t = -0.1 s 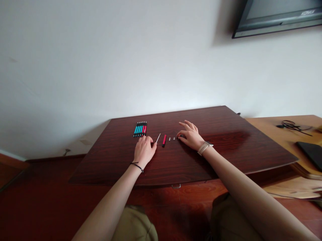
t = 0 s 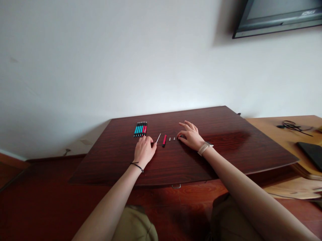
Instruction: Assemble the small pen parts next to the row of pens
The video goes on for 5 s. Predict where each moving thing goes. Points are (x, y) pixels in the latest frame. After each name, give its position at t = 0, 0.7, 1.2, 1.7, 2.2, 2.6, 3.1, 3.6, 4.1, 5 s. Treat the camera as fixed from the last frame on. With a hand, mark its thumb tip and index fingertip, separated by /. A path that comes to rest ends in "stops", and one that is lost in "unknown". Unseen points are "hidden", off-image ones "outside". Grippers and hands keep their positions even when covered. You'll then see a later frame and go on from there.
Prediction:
black pen barrel section: (183, 137) (182, 137) (183, 137) (184, 139) (184, 139) (184, 139) (183, 137) (182, 138) (181, 133) (171, 140)
left hand: (154, 143)/(153, 144) (154, 143)/(152, 145) (152, 143)/(152, 146) (152, 143)/(152, 147) (153, 142)/(152, 145) (158, 141)/(158, 143) (163, 142)/(163, 146) (167, 144)/(166, 148) (169, 145)/(169, 147) (170, 142)/(171, 141)
right hand: (179, 138)/(178, 138) (179, 139)/(178, 135) (179, 138)/(179, 135) (189, 131)/(184, 131) (191, 137)/(187, 136) (190, 137)/(187, 138) (184, 140)/(184, 141) (183, 139)/(183, 140) (181, 135)/(182, 136) (187, 128)/(186, 127)

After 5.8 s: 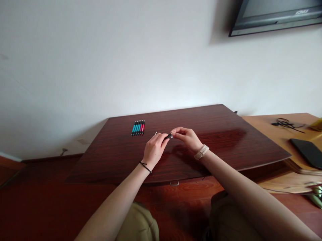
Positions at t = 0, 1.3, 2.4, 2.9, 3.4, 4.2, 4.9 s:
black pen barrel section: (169, 137) (172, 124) (177, 124) (172, 135) (168, 135) (170, 136) (171, 135)
left hand: (168, 139)/(168, 138) (172, 126)/(174, 124) (178, 125)/(179, 124) (171, 135)/(173, 134) (167, 136)/(168, 134) (169, 136)/(170, 135) (169, 137)/(171, 134)
right hand: (173, 134)/(173, 134) (178, 122)/(177, 122) (183, 131)/(182, 131) (183, 140)/(180, 131) (184, 136)/(180, 130) (178, 138)/(174, 138) (181, 133)/(177, 131)

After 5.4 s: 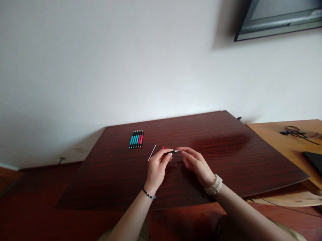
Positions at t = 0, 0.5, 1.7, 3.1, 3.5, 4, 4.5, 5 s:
black pen barrel section: (172, 152) (172, 151) (179, 157) (178, 155) (193, 140) stops
left hand: (171, 154)/(173, 152) (171, 154)/(173, 151) (179, 159)/(181, 156) (178, 161)/(176, 161) (175, 165)/(175, 167) (174, 165)/(174, 167) (165, 160)/(166, 161) (148, 158)/(146, 160)
right hand: (183, 151)/(178, 149) (183, 152)/(177, 151) (183, 153)/(191, 164) (182, 152)/(180, 151) (194, 140)/(193, 138) (196, 143)/(194, 137) (198, 146)/(197, 137) (202, 150)/(200, 141)

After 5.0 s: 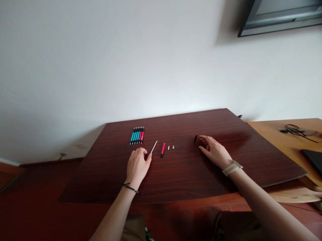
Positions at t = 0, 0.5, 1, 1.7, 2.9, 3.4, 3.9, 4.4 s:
small white pen plunger: (169, 148) (169, 148) (169, 148) (172, 148) (184, 154) (187, 155) stops
left hand: (148, 154)/(147, 156) (153, 154)/(152, 156) (167, 153)/(168, 148) (169, 149)/(170, 150) (180, 154)/(180, 155) (177, 153)/(178, 150) (177, 156)/(178, 148) (179, 163)/(178, 154)
right hand: (202, 146)/(200, 138) (202, 147)/(199, 138) (202, 147)/(200, 139) (202, 148)/(200, 138) (187, 157)/(183, 152) (188, 153)/(187, 154) (189, 155)/(188, 156) (188, 155)/(188, 157)

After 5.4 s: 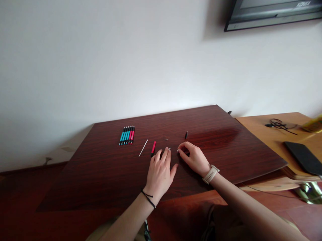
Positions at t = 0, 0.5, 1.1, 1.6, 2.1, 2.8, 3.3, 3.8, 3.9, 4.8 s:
small white pen cam piece: (170, 149) (174, 152) stops
left hand: (176, 164)/(174, 151) (179, 171)/(177, 155) (180, 172)/(177, 156) (180, 172)/(177, 156) (180, 173)/(176, 156) (180, 173)/(177, 156) (180, 173)/(177, 156) (180, 173)/(178, 157) (181, 173)/(178, 157) (178, 169)/(177, 156)

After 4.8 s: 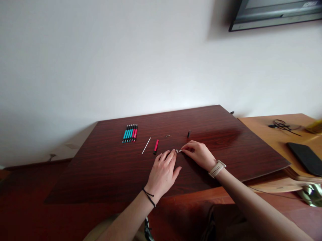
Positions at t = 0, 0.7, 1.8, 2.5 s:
left hand: (180, 167)/(179, 155) (176, 153)/(179, 154) (177, 150)/(178, 151) (180, 150)/(178, 146)

